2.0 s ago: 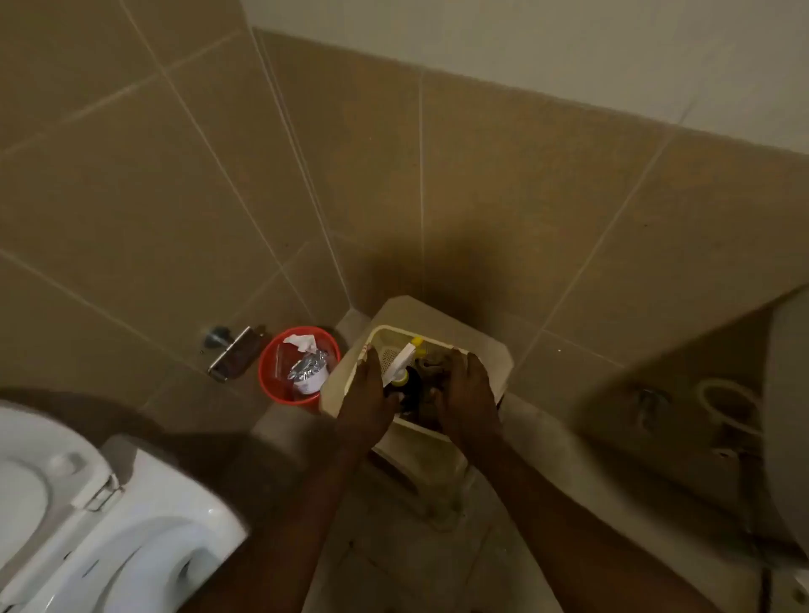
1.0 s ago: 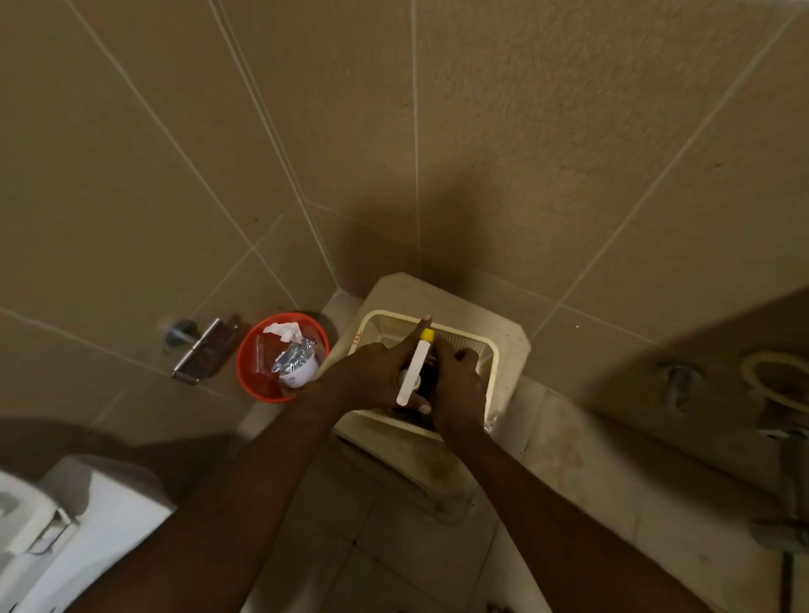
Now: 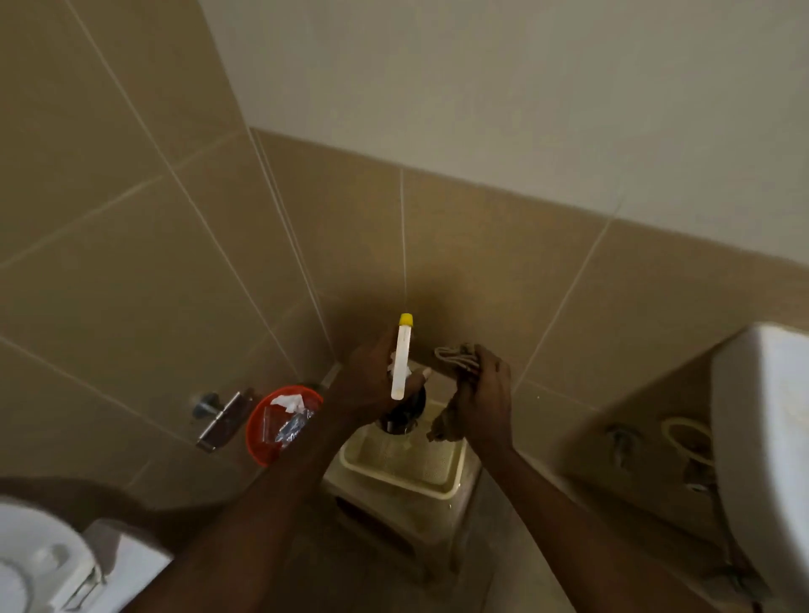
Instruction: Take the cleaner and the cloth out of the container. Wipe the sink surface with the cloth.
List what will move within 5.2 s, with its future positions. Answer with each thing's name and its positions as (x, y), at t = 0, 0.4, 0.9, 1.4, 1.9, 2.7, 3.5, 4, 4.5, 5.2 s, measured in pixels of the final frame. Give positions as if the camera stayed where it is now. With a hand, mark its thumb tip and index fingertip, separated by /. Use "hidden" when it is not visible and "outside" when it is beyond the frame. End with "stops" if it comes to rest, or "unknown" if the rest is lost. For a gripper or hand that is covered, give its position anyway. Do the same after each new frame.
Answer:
black spray bottle with white and yellow nozzle: (401, 398) (478, 317) hidden hidden hidden outside outside outside outside outside
brown cloth: (454, 379) (584, 233) hidden hidden hidden outside outside outside outside outside
left hand: (430, 368)/(411, 334) (528, 252)/(490, 221) unknown
right hand: (470, 382)/(471, 349) (563, 248)/(582, 201) unknown

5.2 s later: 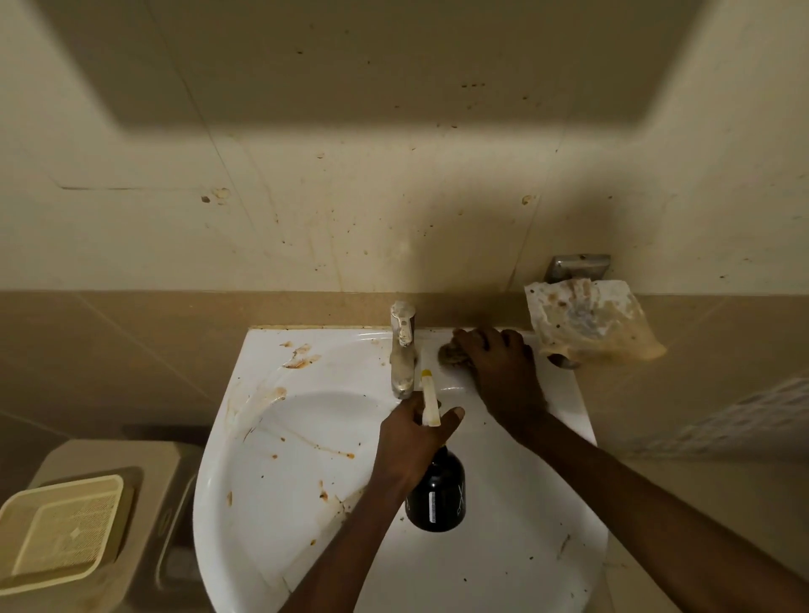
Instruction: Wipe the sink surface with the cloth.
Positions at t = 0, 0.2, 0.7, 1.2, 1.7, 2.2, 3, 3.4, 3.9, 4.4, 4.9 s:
black spray bottle with white and yellow nozzle: (436, 476) (431, 478) (420, 486) (424, 500) (435, 520) (452, 460) (453, 489) (454, 496) (472, 470) (460, 478) (412, 493)
brown cloth: (458, 355) (443, 334) (435, 353) (478, 380) (482, 384) (496, 387) (467, 359) (517, 409) (539, 447) (528, 389) (451, 369)
left hand: (458, 406)/(441, 410) (457, 410)/(440, 422) (446, 421)/(432, 427) (458, 433)/(445, 440) (488, 464)/(472, 463) (492, 404)/(479, 409) (500, 435)/(485, 439) (516, 451)/(492, 452) (531, 422)/(505, 425) (512, 430)/(493, 434) (462, 441)/(448, 444)
right hand: (474, 370)/(466, 337) (449, 359)/(440, 342) (458, 398)/(435, 359) (502, 395)/(470, 371) (509, 405)/(475, 382) (524, 395)/(497, 380) (489, 385)/(469, 359) (543, 436)/(512, 403) (563, 477)/(538, 442) (552, 417)/(545, 386) (482, 402)/(458, 364)

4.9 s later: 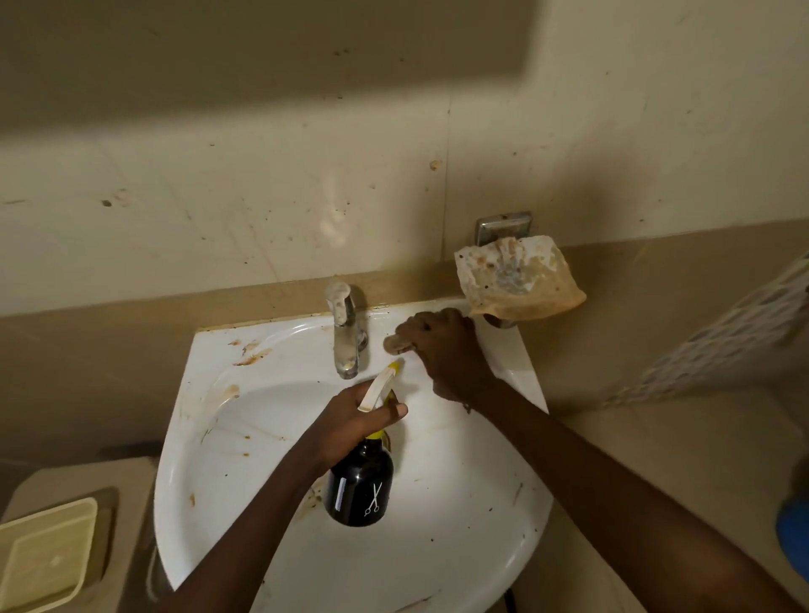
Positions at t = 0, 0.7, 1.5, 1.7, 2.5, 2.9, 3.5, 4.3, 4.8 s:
black spray bottle with white and yellow nozzle: (363, 465) (366, 465) (404, 455) (410, 474) (418, 496) (414, 513) (408, 511) (388, 558) (395, 589)
brown cloth: (401, 343) (398, 352) (478, 375) (474, 366) (477, 372) (474, 381) (474, 379) (488, 397) (501, 416)
left hand: (405, 408)/(396, 414) (405, 405)/(393, 412) (450, 399)/(435, 408) (464, 421)/(444, 427) (480, 449)/(458, 452) (485, 472)/(466, 472) (468, 457)/(444, 456) (475, 519)/(443, 514) (490, 562)/(462, 548)
right hand: (435, 370)/(407, 337) (430, 377)/(394, 357) (491, 374)/(475, 365) (485, 368)/(473, 358) (503, 399)/(482, 372) (511, 422)/(489, 387) (517, 418)/(490, 377) (532, 459)/(503, 405) (529, 439)/(513, 413)

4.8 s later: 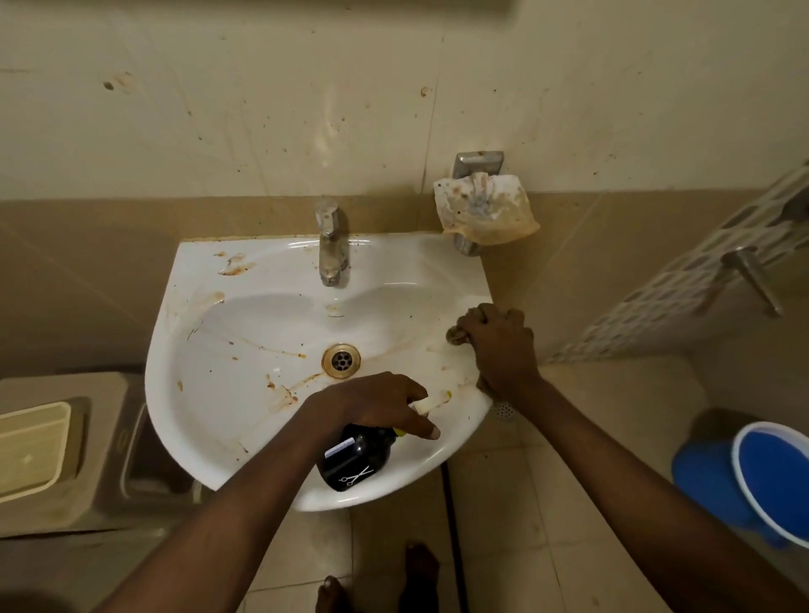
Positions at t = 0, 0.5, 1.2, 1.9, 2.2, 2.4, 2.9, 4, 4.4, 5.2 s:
black spray bottle with white and yellow nozzle: (362, 450) (341, 473) (318, 475) (330, 432) (327, 444) (328, 439) (330, 507) outside outside outside
brown cloth: (460, 334) (463, 366) (448, 378) (439, 370) (437, 382) (429, 359) (452, 351) (378, 458) (348, 481) (372, 481)
left hand: (441, 430)/(419, 424) (424, 449)/(396, 444) (402, 449)/(380, 422) (400, 399)/(370, 389) (403, 428)/(382, 416) (402, 421)/(375, 409) (417, 489)/(393, 468) (334, 574)/(308, 550) (302, 598)/(277, 582) (221, 540)/(183, 556)
right hand: (482, 353)/(470, 331) (475, 398)/(469, 365) (457, 392)/(456, 371) (465, 379)/(444, 355) (461, 408)/(445, 381) (448, 378)/(433, 350) (486, 384)/(471, 356) (380, 470)/(391, 449) (351, 499)/(346, 475) (370, 484)/(351, 474)

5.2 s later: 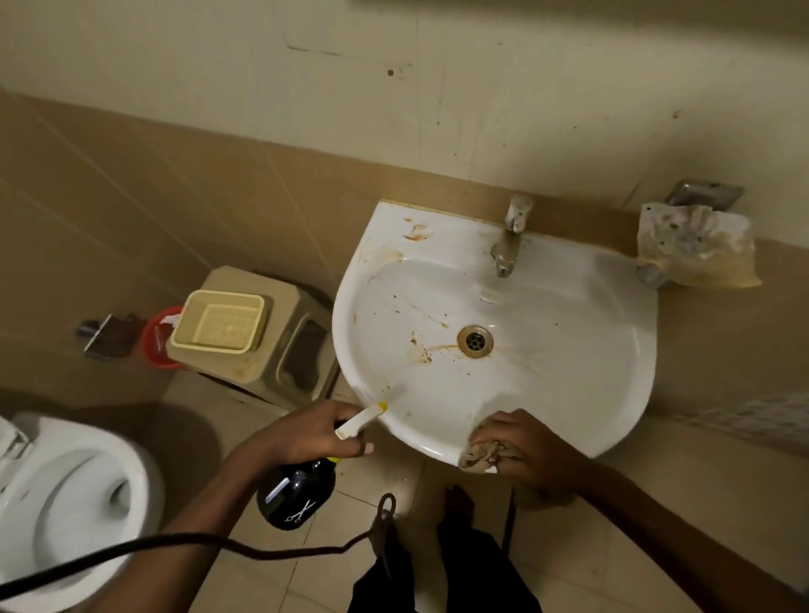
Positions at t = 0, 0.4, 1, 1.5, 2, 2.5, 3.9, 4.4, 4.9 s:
black spray bottle with white and yellow nozzle: (306, 482) (297, 466) (297, 461) (258, 429) (253, 367) (257, 294) (306, 218) (300, 199) (290, 218)
brown cloth: (490, 456) (441, 442) (398, 415) (373, 388) (345, 382) (336, 288) (349, 271) (378, 225) (377, 240)
left hand: (374, 447)/(352, 447) (367, 432)/(347, 433) (359, 425)/(359, 422) (324, 404)/(306, 409) (316, 343)/(300, 348) (317, 285)/(316, 281) (352, 233)/(345, 231) (348, 209)/(345, 216) (337, 232)/(335, 230)
right hand: (490, 458)/(473, 443) (435, 442)/(418, 426) (390, 414)/(387, 397) (364, 388)/(364, 375) (337, 333)/(338, 326) (337, 287)/(347, 272) (332, 293)/(345, 271) (369, 239)/(379, 225) (382, 254)/(389, 240)

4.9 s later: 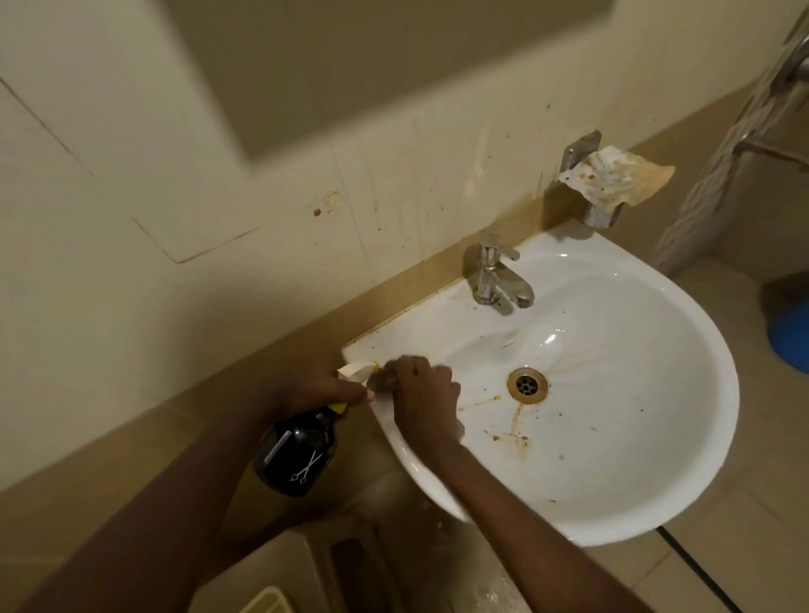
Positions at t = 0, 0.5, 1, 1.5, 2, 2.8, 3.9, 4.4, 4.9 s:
black spray bottle with white and yellow nozzle: (305, 440) (332, 422) (376, 362) (361, 378) (345, 436) (439, 527) outside (726, 609) (637, 474)
brown cloth: (386, 378) (393, 386) (450, 292) (440, 297) (440, 395) (420, 400) (588, 473) (666, 419) (656, 368)
left hand: (379, 399)/(356, 404) (405, 376)/(380, 377) (440, 331)/(423, 326) (428, 344)/(411, 348) (414, 396)/(392, 405) (466, 439)/(454, 461) (655, 520)/(628, 520) (727, 485)/(691, 509) (706, 430)/(657, 426)
right hand: (404, 385)/(397, 367) (404, 398)/(394, 378) (458, 303)/(457, 296) (453, 310)/(451, 297) (418, 372)/(405, 360) (429, 404)/(417, 386) (596, 479)/(563, 488) (673, 418)/(655, 434) (659, 370)/(641, 367)

